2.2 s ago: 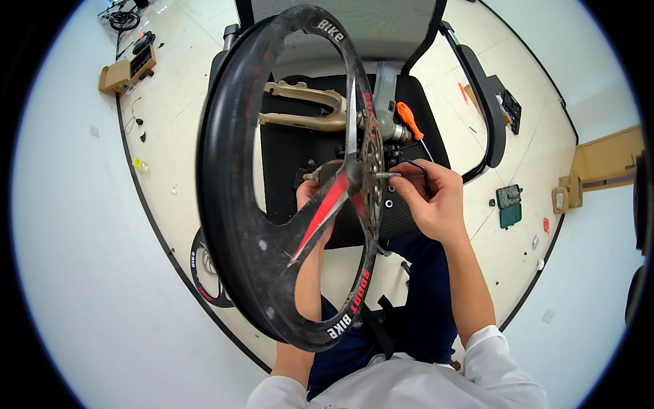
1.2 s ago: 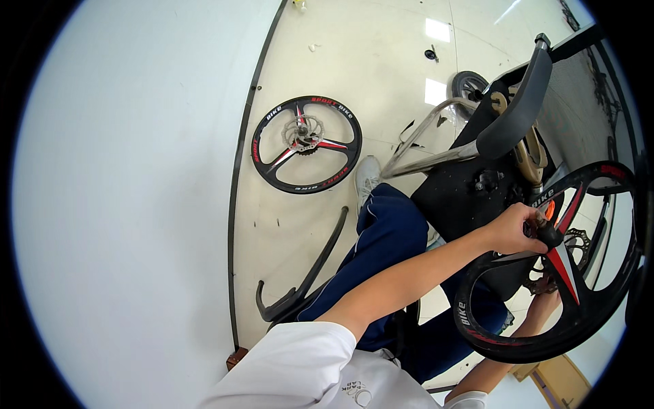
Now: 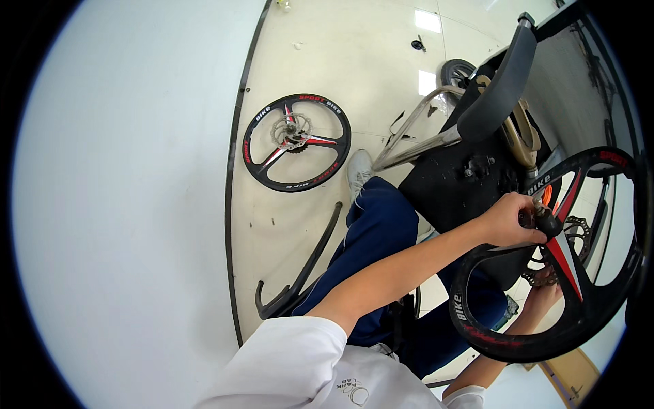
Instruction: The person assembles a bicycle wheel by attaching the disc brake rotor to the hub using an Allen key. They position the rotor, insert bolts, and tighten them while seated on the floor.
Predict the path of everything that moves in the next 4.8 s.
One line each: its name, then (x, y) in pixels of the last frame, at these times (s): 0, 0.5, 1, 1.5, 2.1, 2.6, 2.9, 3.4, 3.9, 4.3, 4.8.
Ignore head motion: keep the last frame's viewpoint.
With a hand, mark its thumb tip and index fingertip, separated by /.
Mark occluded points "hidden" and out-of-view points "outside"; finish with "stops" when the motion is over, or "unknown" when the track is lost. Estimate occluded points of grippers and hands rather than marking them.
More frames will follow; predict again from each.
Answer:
black three-spoke front wheel with brake rotor: (552, 235) (530, 197) (519, 170) (510, 171) (504, 166) stops
black three-spoke rear wheel with sprockets: (296, 141) (296, 141) (295, 143) (256, 135) (172, 173) (217, 188) (223, 191) (242, 194) (244, 198) (249, 202) (273, 197)
black L-shaped Allen key: hidden (569, 219) (560, 194) (487, 165) (298, 128) (300, 151) (300, 155) hidden hidden hidden hidden
left hand: (541, 244)/(541, 220) (324, 165)/(329, 165) (267, 177)/(277, 179) (249, 132)/(251, 147) (161, 244)/(177, 250) (224, 283)/(225, 290) (231, 280)/(230, 288) (260, 295)/(253, 287) (262, 298)/(257, 296) (273, 297)/(265, 296) (316, 315)/(299, 302)
right hand: (558, 267)/(558, 260) (553, 218)/(552, 213) (547, 193)/(543, 194) (548, 205)/(546, 199) (266, 136)/(276, 144) (274, 166)/(281, 165) (279, 173)/(282, 166) (309, 176)/(311, 172) (315, 174)/(317, 184) (321, 186)/(318, 187) (344, 187)/(341, 183)

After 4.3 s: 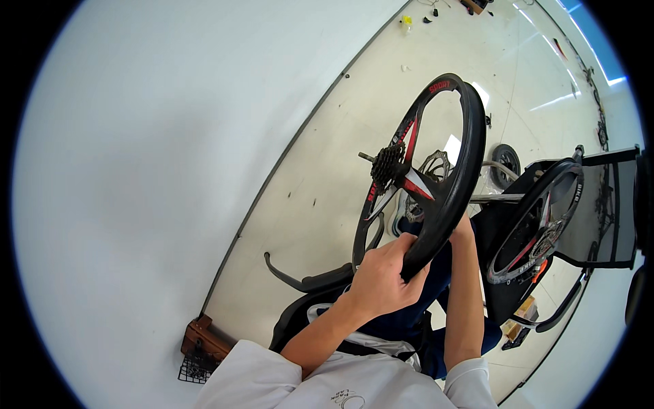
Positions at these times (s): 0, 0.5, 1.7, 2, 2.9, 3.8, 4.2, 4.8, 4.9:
black three-spoke rear wheel with sprockets: (407, 172) (418, 179) (377, 188) (369, 197) (368, 207) (369, 212) (369, 212) (369, 190) (371, 186)
black L-shaped Allen key: hidden hidden (451, 168) (409, 153) hidden hidden hidden (410, 140) (415, 141)
left hand: (431, 255)/(419, 254) (442, 282)/(440, 267) (390, 220)/(393, 202) (379, 228)/(383, 214) (375, 229)/(386, 221) (379, 242)/(389, 229) (379, 241)/(390, 227) (370, 202)/(374, 196) (364, 192)/(367, 188)
right hand: (435, 189)/(432, 190) (441, 199)/(437, 195) (441, 170)/(446, 175) (402, 163)/(404, 162) (375, 189)/(378, 189) (377, 199)/(386, 192) (376, 200)/(383, 191) (398, 145)/(401, 145) (403, 145)/(405, 147)

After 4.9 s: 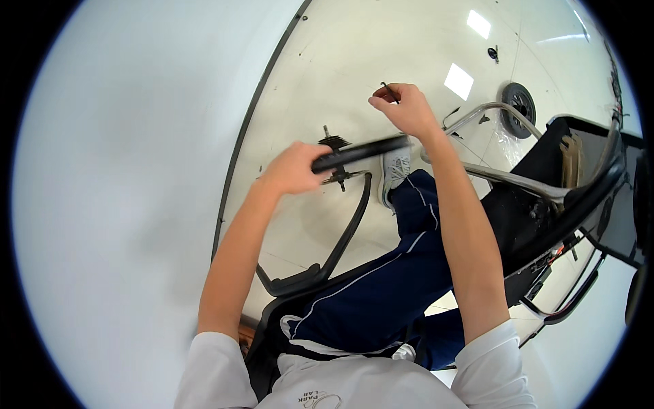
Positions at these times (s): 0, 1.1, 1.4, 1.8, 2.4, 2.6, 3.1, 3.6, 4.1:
black three-spoke front wheel with brake rotor: (562, 230) (562, 230) (562, 230) (562, 230) (562, 231) (544, 186) (541, 184) (554, 231) (541, 217)
black three-spoke rear wheel with sprockets: (335, 161) (311, 153) (332, 150) stops
black L-shaped Allen key: (390, 91) hidden hidden (525, 280) hidden hidden hidden hidden hidden
left hand: (326, 172)/(330, 164) (244, 135)/(247, 147) (240, 125)/(226, 119) (427, 137)/(436, 111) (530, 233)/(551, 221) (551, 76)/(545, 30) (593, 140)/(565, 91) (582, 171)/(562, 148) (534, 140)/(523, 118)
right hand: (372, 100)/(378, 100) (378, 117)/(384, 112) (361, 159)/(364, 162) (527, 289)/(522, 279) (558, 264)/(553, 259) (536, 252)/(534, 255) (523, 230)/(520, 232) (544, 271)/(535, 274) (541, 266)/(538, 274)

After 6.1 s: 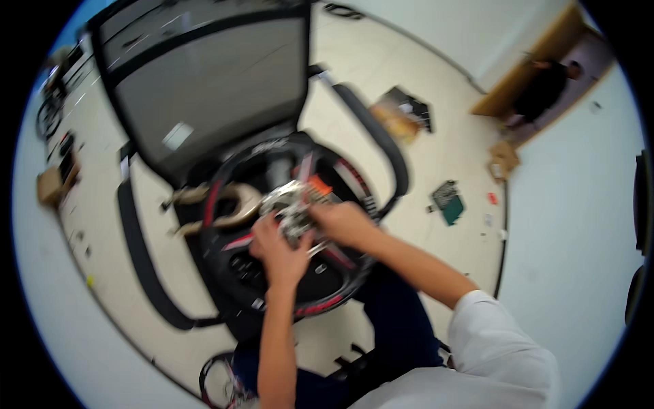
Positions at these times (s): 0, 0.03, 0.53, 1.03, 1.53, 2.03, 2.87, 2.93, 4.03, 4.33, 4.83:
black three-spoke front wheel with brake rotor: (291, 220) (290, 218) (282, 231) stops
black L-shaped Allen key: hidden hidden (296, 215) (294, 212) (308, 228) (307, 234) (301, 220) (301, 218) hidden hidden hidden
right hand: (311, 229)/(306, 214) (316, 225)/(313, 211) (309, 224)/(300, 215) (310, 212)/(298, 212) (309, 224)/(312, 226) (306, 230)/(309, 228) (317, 225)/(308, 221) (316, 225)/(307, 220) (302, 242)/(309, 235) (301, 235)/(307, 229) (299, 236)/(303, 238)

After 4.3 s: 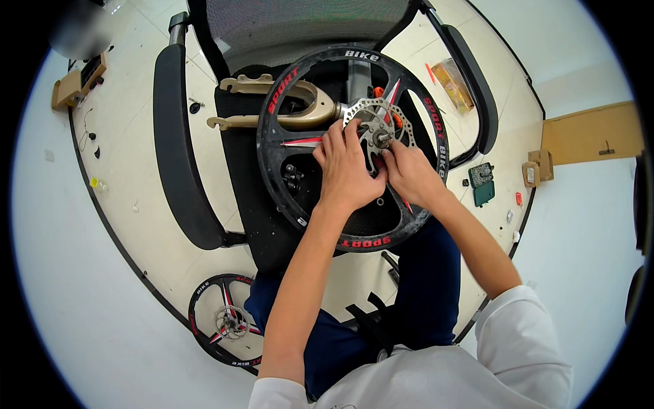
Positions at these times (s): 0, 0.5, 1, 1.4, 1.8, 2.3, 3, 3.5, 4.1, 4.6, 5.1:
black L-shaped Allen key: hidden hidden (388, 149) (390, 147) hidden hidden hidden hidden (384, 119) stops
left hand: (380, 167)/(355, 121) (380, 164)/(356, 121) (380, 167)/(356, 122) (381, 167)/(356, 122) (377, 166)/(354, 121) (364, 174)/(346, 122) (363, 178)/(347, 121) (372, 181)/(351, 119) stops
right hand: (387, 154)/(393, 150) (386, 154)/(388, 159) (401, 155)/(394, 149) (395, 146)/(394, 147) (380, 143)/(381, 146) (367, 164)/(372, 150) (360, 158)/(366, 152) (389, 154)/(388, 145) (392, 131)/(389, 125) (397, 131)/(393, 125) (397, 125)/(388, 122)

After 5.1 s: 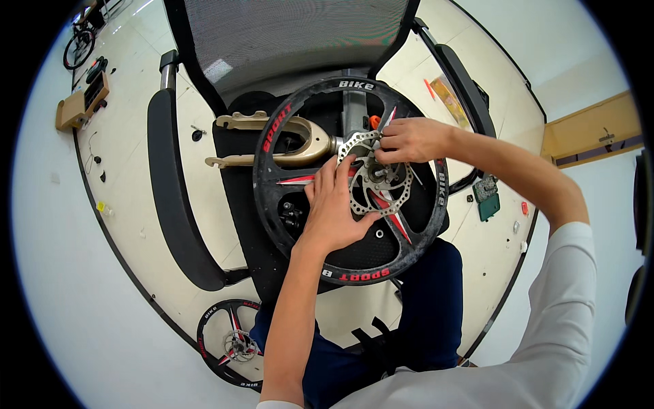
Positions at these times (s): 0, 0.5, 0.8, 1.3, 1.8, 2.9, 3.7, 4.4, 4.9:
black L-shaped Allen key: (377, 149) (384, 143) (373, 151) (372, 152) (372, 152) (392, 148) (403, 135) (397, 134) (387, 136)
left hand: (374, 216)/(351, 156) (376, 216)/(351, 154) (376, 215)/(352, 155) (375, 215)/(352, 154) (375, 214)/(352, 154) (370, 164)/(372, 144) (375, 157)/(379, 143) (375, 155)/(375, 144) (374, 160)/(376, 154)
right hand: (393, 155)/(384, 153) (393, 146)/(390, 141) (386, 157)/(379, 152) (392, 162)/(379, 159) (392, 163)/(379, 158) (402, 134)/(398, 127) (393, 147)/(398, 131) (389, 145)/(390, 124) (388, 147)/(385, 136)

